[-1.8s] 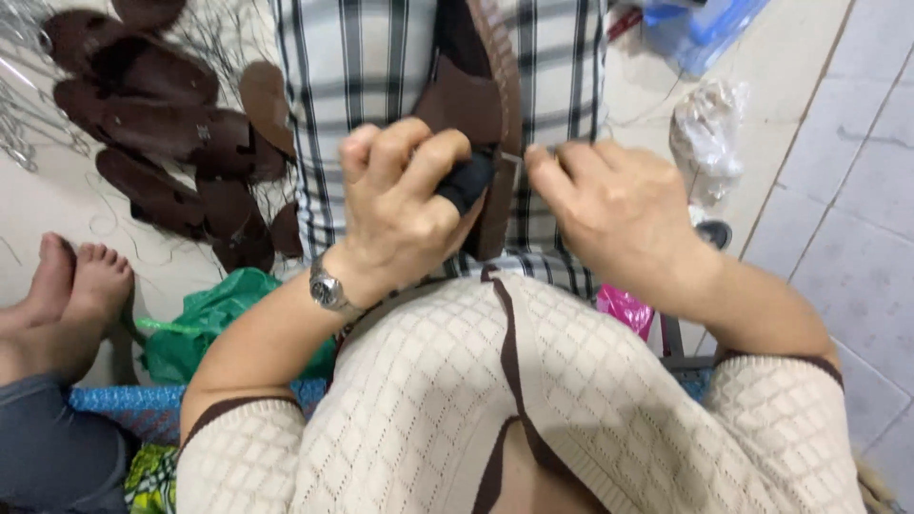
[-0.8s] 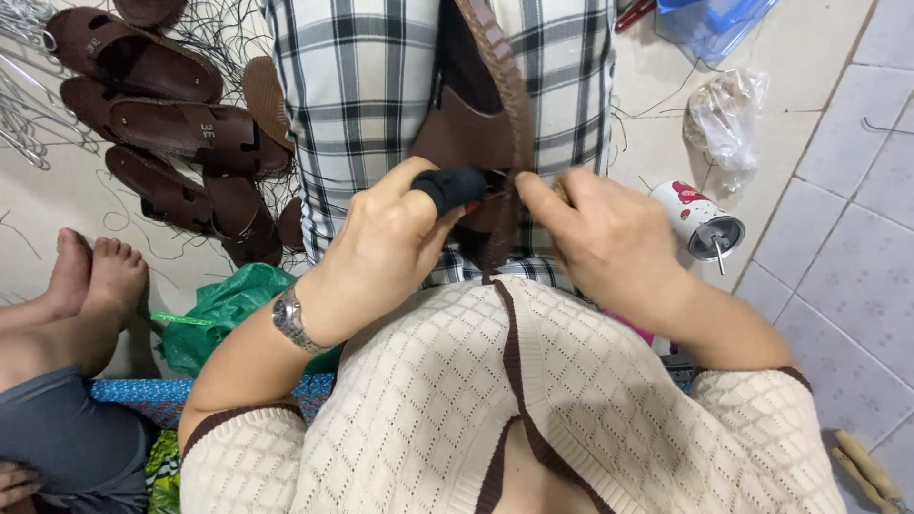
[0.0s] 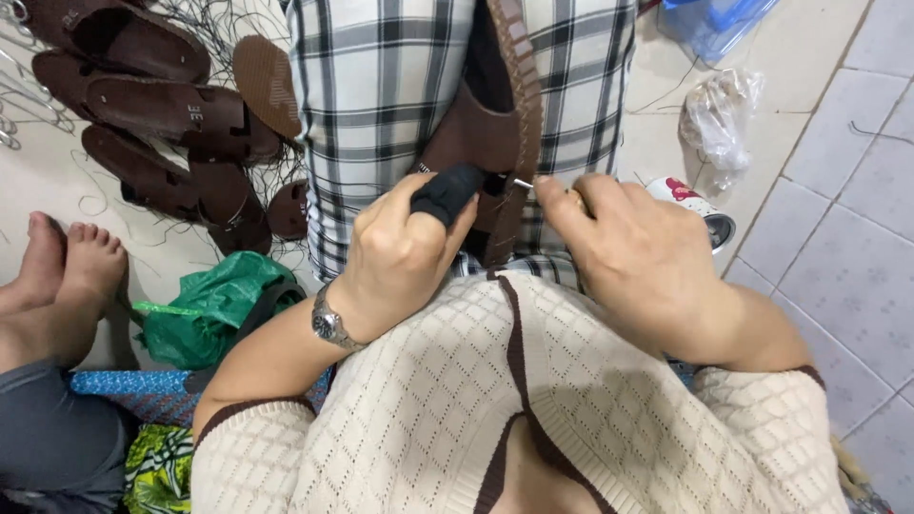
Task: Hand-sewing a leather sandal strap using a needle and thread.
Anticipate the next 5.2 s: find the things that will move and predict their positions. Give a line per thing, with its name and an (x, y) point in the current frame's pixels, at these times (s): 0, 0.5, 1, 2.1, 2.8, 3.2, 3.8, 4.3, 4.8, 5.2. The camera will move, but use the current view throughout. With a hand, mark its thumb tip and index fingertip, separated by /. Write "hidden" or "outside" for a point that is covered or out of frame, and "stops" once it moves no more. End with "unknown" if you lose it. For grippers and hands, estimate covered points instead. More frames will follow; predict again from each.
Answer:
brown leather sandal: (488, 126) (483, 121) (487, 120) (489, 127) (490, 133) (490, 133) (490, 133) (490, 133) (494, 153) (493, 152)
wooden-handled sewing awl: (571, 197) (542, 183) (669, 225) (537, 264) (663, 199) (585, 206) (591, 315) (599, 187) (579, 179) (651, 218)
dark sewing thread: hidden hidden (583, 195) (484, 241) hidden hidden hidden (470, 176) (477, 170) (483, 164)
left hand: (471, 192)/(449, 191) (477, 187)/(438, 204) (464, 194)/(463, 182) (458, 266)/(473, 242) (399, 204)/(393, 159) (472, 131)/(492, 168) (235, 188)/(254, 154) (427, 129)/(313, 139) (528, 124)/(450, 97) (532, 124)/(455, 89)
right hand: (581, 224)/(545, 173) (541, 193)/(541, 178) (665, 258)/(622, 225) (490, 226)/(494, 222) (639, 154)/(624, 128) (523, 181)/(532, 206) (592, 322)/(540, 305) (600, 186)/(537, 149) (577, 195)/(544, 152) (626, 216)/(597, 187)

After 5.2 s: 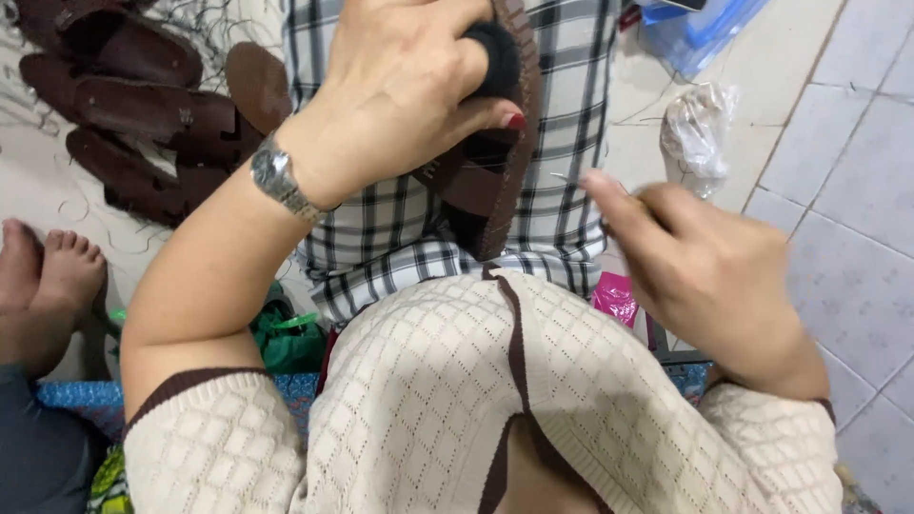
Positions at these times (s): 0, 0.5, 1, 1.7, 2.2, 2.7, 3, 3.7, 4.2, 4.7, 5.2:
brown leather sandal: (486, 143) (491, 139) (492, 140) (492, 105) (492, 105) (478, 111) (497, 107) (496, 98) (490, 105) (483, 115) (483, 115)
wooden-handled sewing awl: (640, 206) (595, 175) (600, 168) (572, 162) (541, 155) (537, 155) (582, 184) (636, 176) (541, 222) (559, 203) (576, 183)
left hand: (523, 118)/(449, 82) (520, 121)/(445, 92) (526, 120)/(457, 91) (526, 185)/(446, 179) (478, 243)/(497, 219) (464, 179)/(457, 164) (477, 189)/(488, 160) (483, 163)/(485, 136) (456, 209)/(474, 151) (256, 98)/(172, 51) (437, 249)/(451, 251)
right hand: (615, 206)/(587, 175) (606, 183)/(545, 147) (596, 182)/(561, 154) (582, 163)/(550, 145) (563, 164)/(541, 148) (544, 147)/(541, 151) (624, 197)/(544, 168) (592, 170)/(614, 200) (515, 181)/(503, 175) unknown

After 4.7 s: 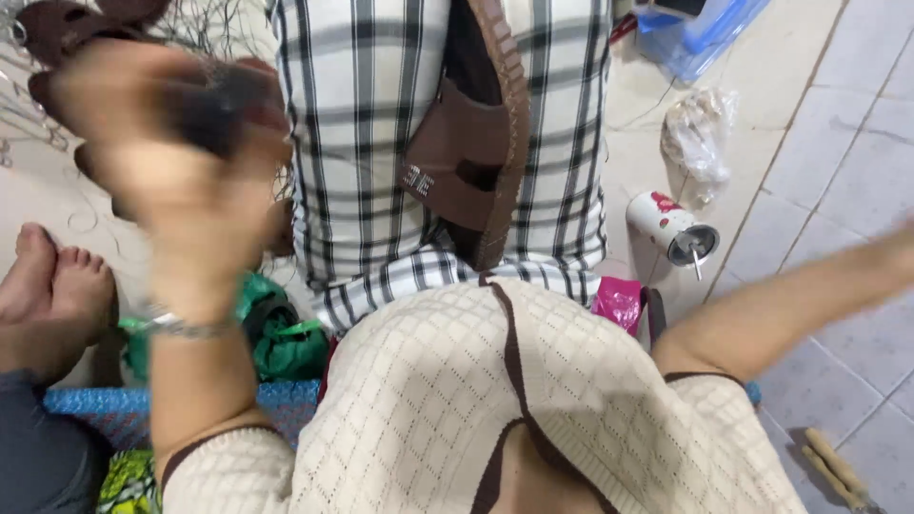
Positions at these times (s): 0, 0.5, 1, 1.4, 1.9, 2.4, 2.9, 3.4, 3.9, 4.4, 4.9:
wooden-handled sewing awl: (542, 218) (559, 198) (551, 201) (531, 318) (578, 163) (557, 165) (554, 157) (589, 183) (589, 183) (589, 183) (553, 176)
dark sewing thread: hidden hidden hidden hidden hidden hidden hidden hidden hidden (450, 212) (443, 175)
left hand: (242, 121)/(158, 81) (418, 268)/(434, 269) (440, 252)/(399, 265) (341, 260)/(365, 195) (456, 225)/(415, 185) (496, 197)/(448, 220) (495, 193)/(453, 220) (437, 212)/(394, 196) (453, 219)/(424, 223) (429, 224)/(426, 213) (308, 195)/(291, 162)

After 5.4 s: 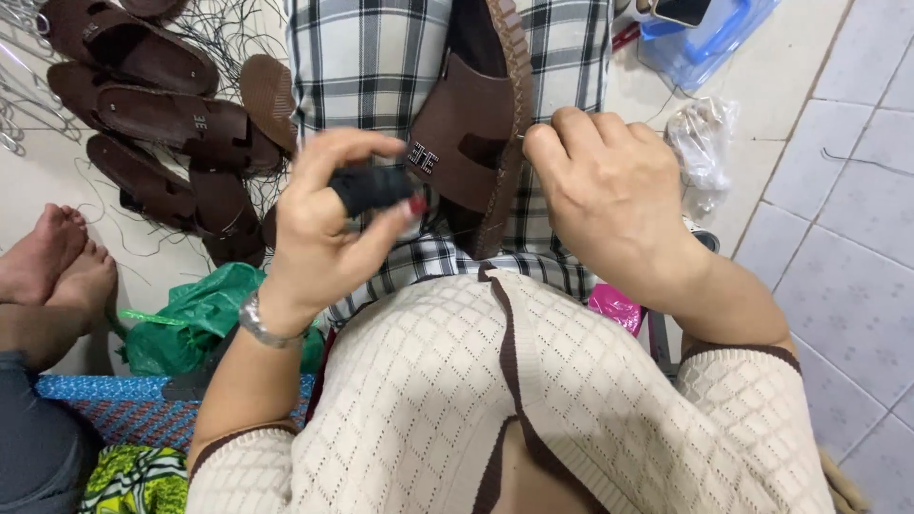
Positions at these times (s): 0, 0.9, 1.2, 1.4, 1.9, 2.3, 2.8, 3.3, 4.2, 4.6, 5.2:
brown leather sandal: (474, 126) (483, 108) (476, 104) (484, 102) (490, 101) (486, 108) (492, 109) (495, 109) (484, 129) stops
wooden-handled sewing awl: (537, 140) (562, 135) (666, 196) (630, 178) (621, 180) (644, 171) (594, 185) (621, 185) (620, 177) (624, 164) (631, 140)
dark sewing thread: hidden hidden (560, 163) (545, 155) (550, 161) (557, 160) (516, 159) (531, 154) (542, 134) (708, 93) (560, 151)
left hand: (415, 199)/(399, 171) (475, 176)/(481, 150) (466, 178)/(470, 146) (445, 166)/(458, 137) (482, 139)/(484, 141) (507, 178)/(488, 168) (498, 155)/(479, 144) (497, 149)/(483, 137) (392, 170)/(352, 151) (172, 136)/(120, 127) (421, 204)/(390, 194)
right hand: (586, 145)/(554, 155) (573, 128)/(542, 133) (671, 201)/(607, 167) (565, 191)/(567, 161) (569, 181)/(571, 180) (597, 171)/(583, 171) (550, 186)/(529, 175) (569, 181)/(555, 172) (602, 102)/(647, 129) outside/(910, 72) (584, 142)/(575, 153)

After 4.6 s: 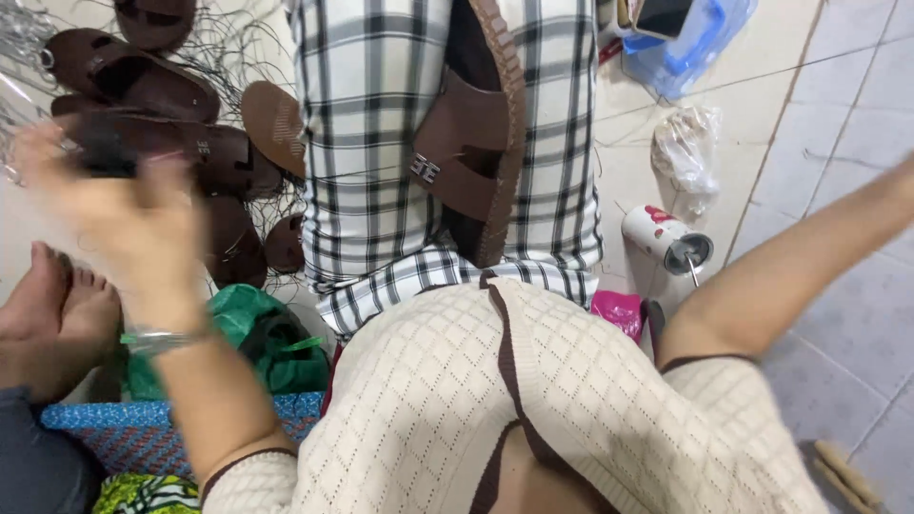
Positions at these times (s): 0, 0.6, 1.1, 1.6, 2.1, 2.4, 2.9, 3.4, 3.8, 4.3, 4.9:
brown leather sandal: (474, 136) (474, 136) (474, 136) (460, 141) (452, 142) (456, 153) (456, 148) (473, 151) (472, 154) (446, 148) (446, 148)
wooden-handled sewing awl: (605, 162) (609, 137) (623, 133) (505, 249) (501, 258) (563, 242) (582, 156) (588, 146) (560, 146) (535, 138) (519, 133)
dark sewing thread: (685, 93) (543, 154) (548, 125) hidden hidden hidden hidden hidden hidden hidden hidden
left hand: (167, 156)/(116, 150) (411, 211)/(381, 203) (325, 215)/(321, 232) (454, 233)/(464, 223) (477, 184)/(467, 146) (446, 229)/(452, 188) (74, 204)/(44, 209) (484, 115)/(450, 107) (502, 102)/(493, 78) (396, 244)/(369, 208) (310, 259)/(307, 235)
right hand: (894, 77)/(882, 65) (566, 144)/(558, 155) (572, 109)/(591, 79) (492, 229)/(489, 170) (480, 245)/(483, 182) (520, 243)/(516, 170) (584, 165)/(529, 136) (599, 154)/(519, 129) (578, 162)/(518, 121) (578, 148)/(560, 161) (486, 167)/(480, 176)

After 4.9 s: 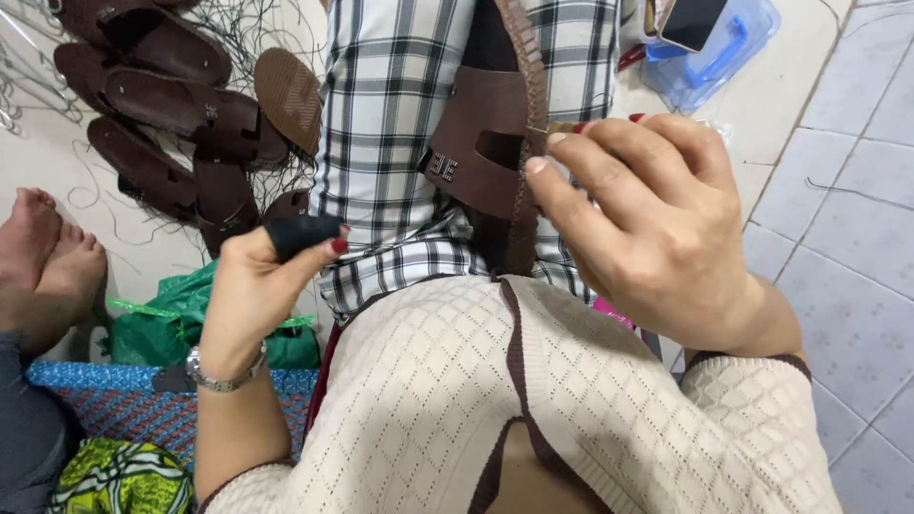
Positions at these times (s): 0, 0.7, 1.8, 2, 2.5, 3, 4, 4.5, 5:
brown leather sandal: (488, 136) (488, 136) (493, 140) (499, 144) (495, 142) (499, 143) (507, 145) stops
wooden-handled sewing awl: (571, 131) (620, 165) (668, 156) (678, 155) (604, 136) (610, 148) (618, 166) (643, 160) (679, 150)
dark sewing thread: hidden (447, 234) hidden hidden hidden (580, 140) (564, 157) (679, 159) (594, 152)
left hand: (333, 239)/(332, 215) (440, 267)/(443, 243) (477, 206)/(472, 200) (469, 216)/(445, 214) (475, 206)/(456, 202) (481, 209)/(471, 195) (395, 220)/(389, 202) (329, 207)/(310, 170) (430, 217)/(407, 176)
right hand: (543, 160)/(535, 169) (464, 252)/(463, 231) (740, 221)/(679, 144) (714, 142)/(649, 144) (632, 133)/(592, 135) (685, 184)/(641, 139) (615, 137)/(595, 129) unknown

